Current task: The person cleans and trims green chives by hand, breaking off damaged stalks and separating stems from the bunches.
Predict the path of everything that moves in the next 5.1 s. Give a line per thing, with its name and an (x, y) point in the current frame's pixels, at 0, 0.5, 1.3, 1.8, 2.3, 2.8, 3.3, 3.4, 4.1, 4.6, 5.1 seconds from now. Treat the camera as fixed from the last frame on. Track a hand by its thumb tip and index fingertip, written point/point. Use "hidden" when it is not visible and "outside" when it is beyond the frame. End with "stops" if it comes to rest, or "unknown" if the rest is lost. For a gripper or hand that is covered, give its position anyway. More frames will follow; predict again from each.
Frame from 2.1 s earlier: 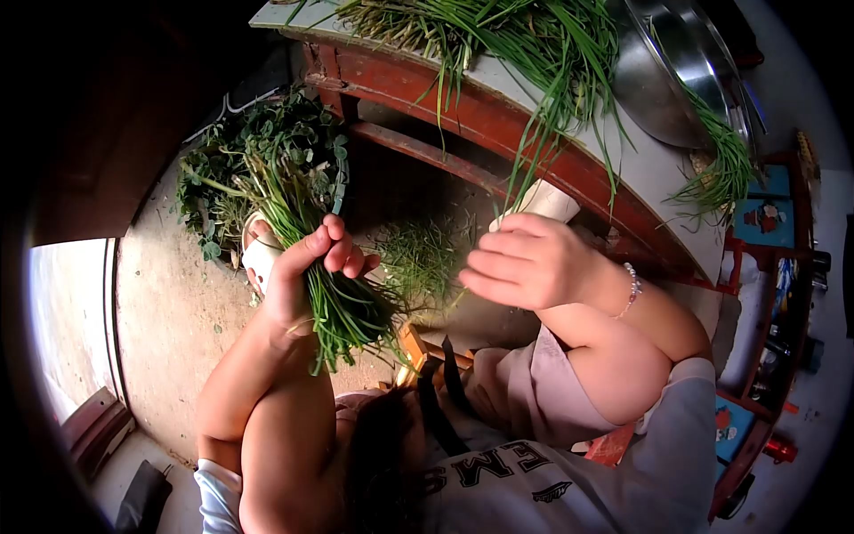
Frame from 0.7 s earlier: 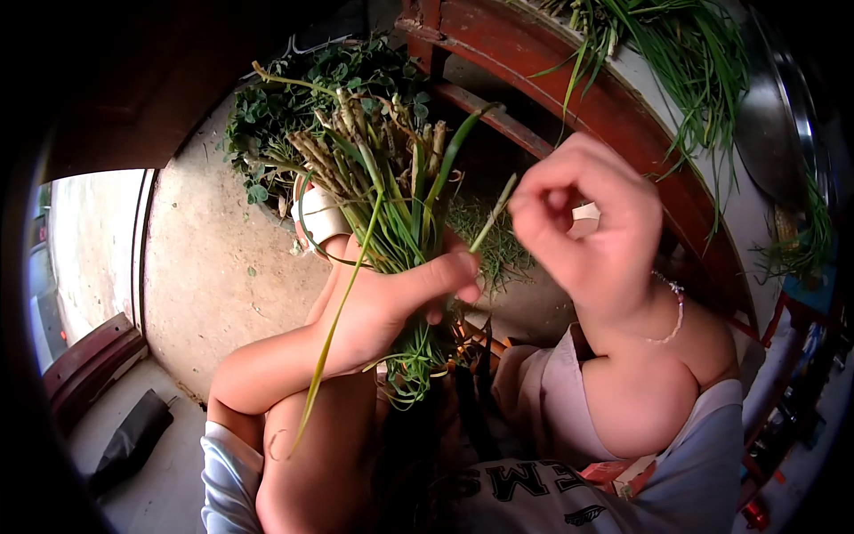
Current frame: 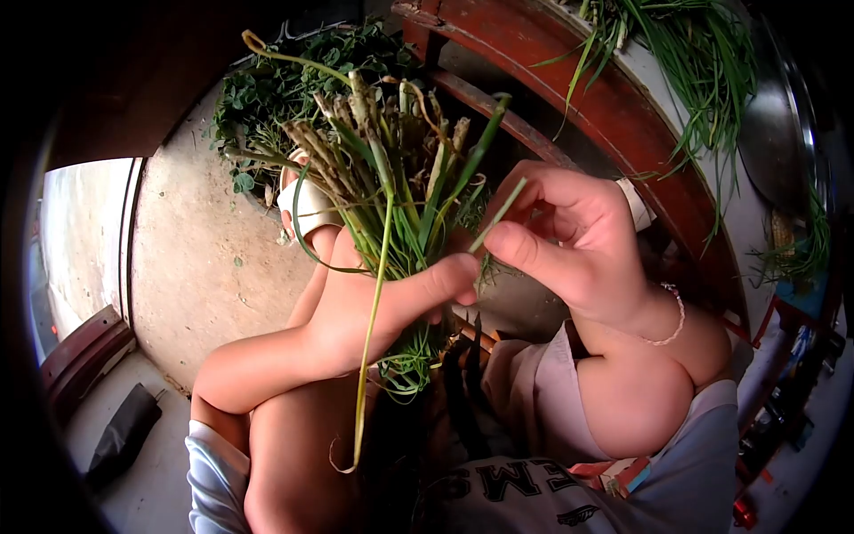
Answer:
large bunch of green chives: (398, 240) (397, 240) (392, 245) (389, 240) (362, 231) (370, 216) (385, 200) (397, 199) (377, 196) (379, 186) (410, 197)
few green chive stalks: (480, 243) (483, 246) (464, 230) (518, 209) (536, 179) (589, 134) (619, 222) (623, 245) (611, 242) (605, 242) (665, 254)
left hand: (468, 263)/(466, 268) (463, 263)/(462, 266) (440, 222)/(458, 250) (446, 228)/(450, 226) (371, 158)/(391, 180) (394, 165)/(417, 166) (429, 185)/(446, 173) (441, 185)/(462, 164) (428, 179)/(443, 185) (421, 159)/(424, 170) (445, 206)/(461, 169)
right hand: (491, 238)/(495, 236) (493, 248)/(496, 245) (512, 193)/(483, 171) (600, 125)/(576, 119) (651, 107)/(632, 96) (723, 101)/(714, 71) (719, 83)/(720, 77) (723, 85)/(731, 86) (713, 100)/(720, 100) (709, 108)/(709, 117) (785, 132)/(801, 155)

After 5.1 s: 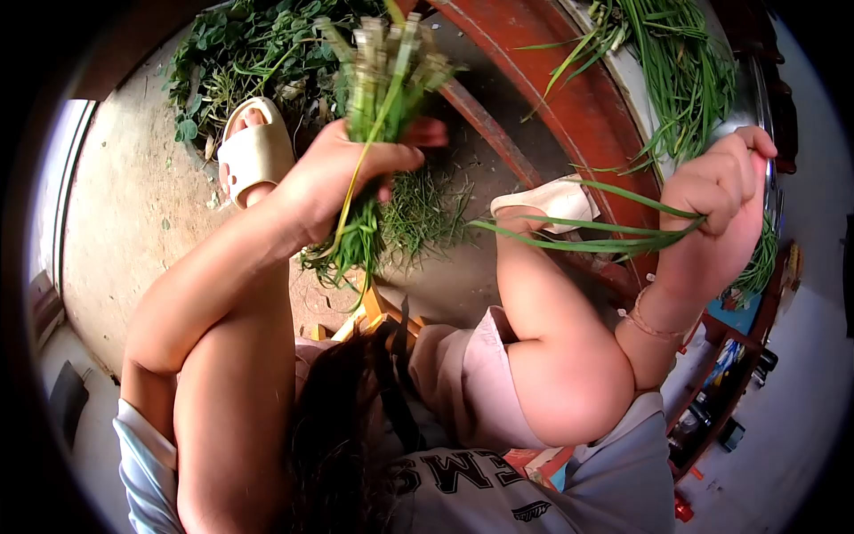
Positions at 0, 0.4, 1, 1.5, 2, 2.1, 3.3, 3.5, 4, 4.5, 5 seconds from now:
large bunch of green chives: (374, 147) (437, 216) (418, 205) (407, 165) (418, 182) (416, 187) (390, 170) (383, 171) (380, 173) (385, 160) (324, 149)
few green chive stalks: (634, 234) (617, 200) (619, 190) (649, 192) (644, 197) (604, 215) (581, 146) (578, 142) (619, 177) (604, 155) (584, 156)
left hand: (411, 160)/(431, 128) (467, 265)/(509, 237) (433, 260)/(487, 219) (455, 173)/(474, 181) (471, 243)/(480, 224) (464, 249)/(483, 232) (441, 182)/(484, 164) (447, 187)/(477, 181) (446, 190)/(464, 197) (448, 148)/(472, 136) (334, 55)/(360, 57)
right hand: (759, 145)/(775, 163) (767, 152)/(769, 162) (771, 172)/(769, 177) (787, 186)/(784, 152) (637, 138)/(632, 109) (581, 147)/(578, 123) (533, 149)/(530, 153) (532, 146)/(529, 153) (643, 105)/(646, 107) (537, 132)/(533, 123) (647, 121)/(637, 113)

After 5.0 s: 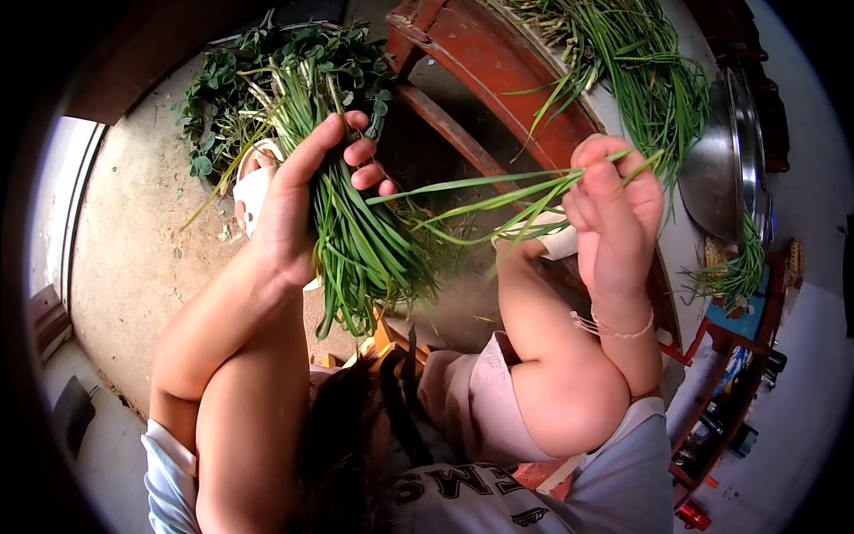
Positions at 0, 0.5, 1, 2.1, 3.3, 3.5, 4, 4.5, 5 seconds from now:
large bunch of green chives: (336, 200) (206, 144) (323, 153) (373, 214) (355, 211) (368, 210) (379, 211) (390, 203) (316, 187)
few green chive stalks: (540, 198) (569, 182) (509, 236) (491, 227) (537, 200) (528, 212) (490, 228) (481, 217) (578, 185)
left hand: (340, 123)/(361, 123) (190, 88)/(206, 74) (420, 182)/(411, 146) (449, 252)/(427, 224) (399, 208)/(406, 223) (423, 209)/(428, 223) (452, 217)/(444, 218) (462, 222)/(449, 213) (348, 147)/(359, 158)
right hand: (591, 161)/(584, 155) (637, 155)/(630, 154) (532, 201)/(534, 202) (460, 235)/(458, 235) (490, 192)/(491, 170) (477, 214)/(453, 176) (450, 222)/(428, 206) (518, 167)/(474, 204) (686, 146)/(682, 133)

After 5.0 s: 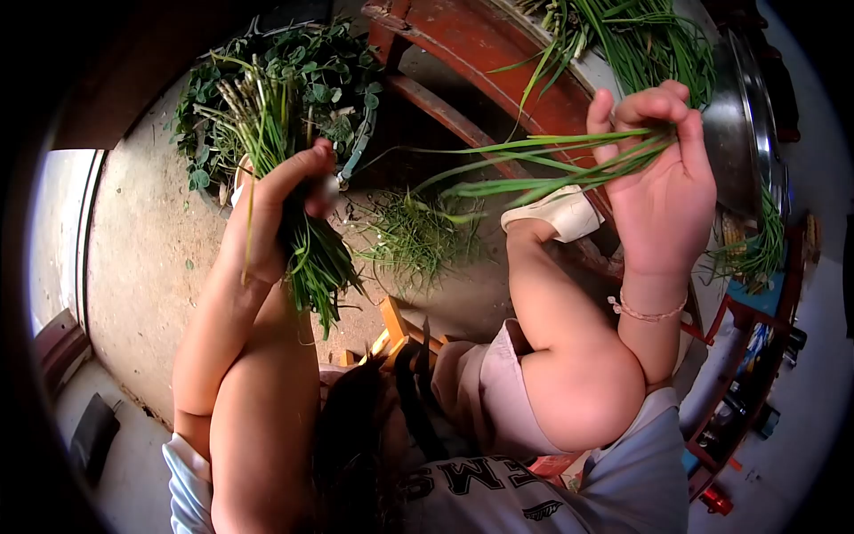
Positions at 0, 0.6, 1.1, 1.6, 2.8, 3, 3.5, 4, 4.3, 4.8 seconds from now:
large bunch of green chives: (291, 194) (291, 174) (344, 198) (395, 220) (324, 193) (328, 192) (351, 178) (292, 167) (353, 181) (356, 186)
few green chive stalks: (567, 163) (544, 214) (551, 216) (549, 218) (490, 220) (489, 222) (494, 215) (520, 220) (499, 224) (487, 223)
left hand: (317, 149)/(332, 158) (349, 170)/(356, 151) (404, 223)/(407, 191) (447, 263)/(451, 237) (372, 183)/(377, 177) (374, 188)/(396, 183) (402, 191)/(405, 181) (338, 141)/(346, 126) (425, 214)/(421, 170) (411, 209)/(417, 179)
right hand: (689, 109)/(682, 93) (697, 119)/(689, 100) (699, 123)/(694, 105) (675, 118)/(668, 104) (575, 145)/(475, 142) (544, 181)/(438, 178) (563, 173)/(459, 118) (653, 164)/(542, 80) (572, 173)/(468, 118) (528, 180)/(434, 145)

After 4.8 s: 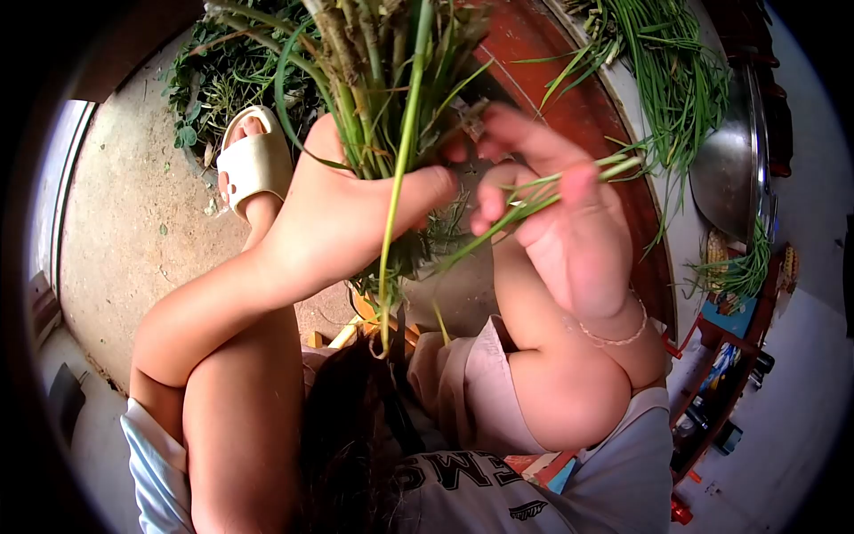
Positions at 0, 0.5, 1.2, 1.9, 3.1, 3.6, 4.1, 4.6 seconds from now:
large bunch of green chives: (387, 147) (305, 122) (432, 204) (487, 241) (411, 187) (387, 163) (443, 184) (423, 183)
few green chive stalks: (534, 207) (638, 184) (637, 272) (647, 248) (642, 203) (631, 236) (618, 241) (610, 234)
left hand: (447, 181)/(457, 149) (354, 89)/(346, 101) (492, 252)/(499, 217) (515, 297)/(522, 272) (463, 214)/(450, 221) (463, 154)/(448, 137) (489, 240)/(502, 150) (478, 218)/(487, 159)
right hand: (595, 169)/(479, 118) (770, 208)/(760, 147) (790, 259)/(789, 283) (756, 220)/(756, 235) (764, 224)/(762, 250) (771, 238)/(769, 269) (755, 215)/(757, 248) (745, 208)/(750, 237)

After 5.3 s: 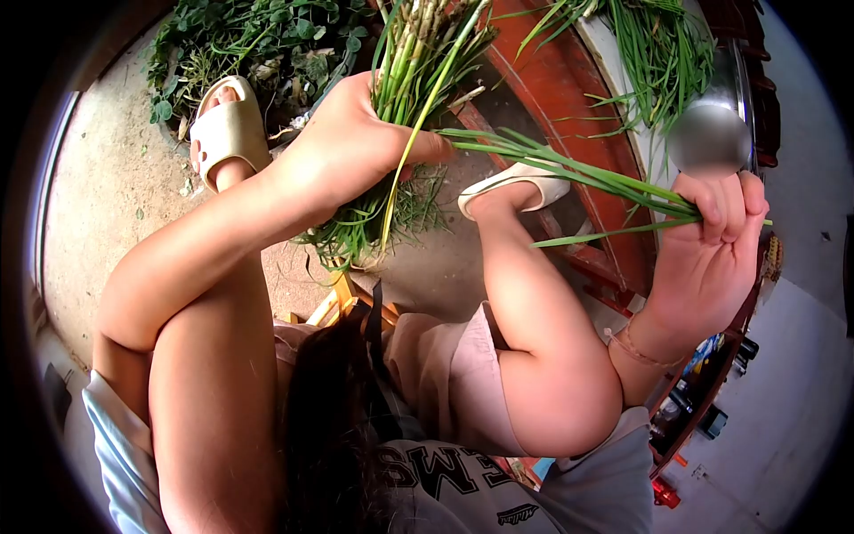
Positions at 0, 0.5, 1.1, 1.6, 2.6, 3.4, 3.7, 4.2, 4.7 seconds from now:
large bunch of green chives: (398, 120) (346, 126) (306, 100) (311, 102) (456, 142) (460, 113) (277, 12) (187, 21) (160, 59)
few green chive stalks: (600, 180) (651, 191) (646, 194) (644, 195) (620, 190) (695, 203) (689, 200) (701, 205) (698, 196)
left hand: (445, 150)/(446, 127) (382, 143)/(397, 109) (355, 60)/(337, 85) (363, 67)/(354, 88) (530, 181)/(543, 182) (555, 189)/(555, 132) outside unknown
right hand: (763, 192)/(757, 217) (792, 241)/(784, 261) (783, 239)/(779, 258) (784, 238)/(777, 256) (558, 171)/(547, 153) (677, 192)/(655, 187) (693, 160)/(671, 154) (719, 164)/(706, 159) (763, 201)/(751, 193)

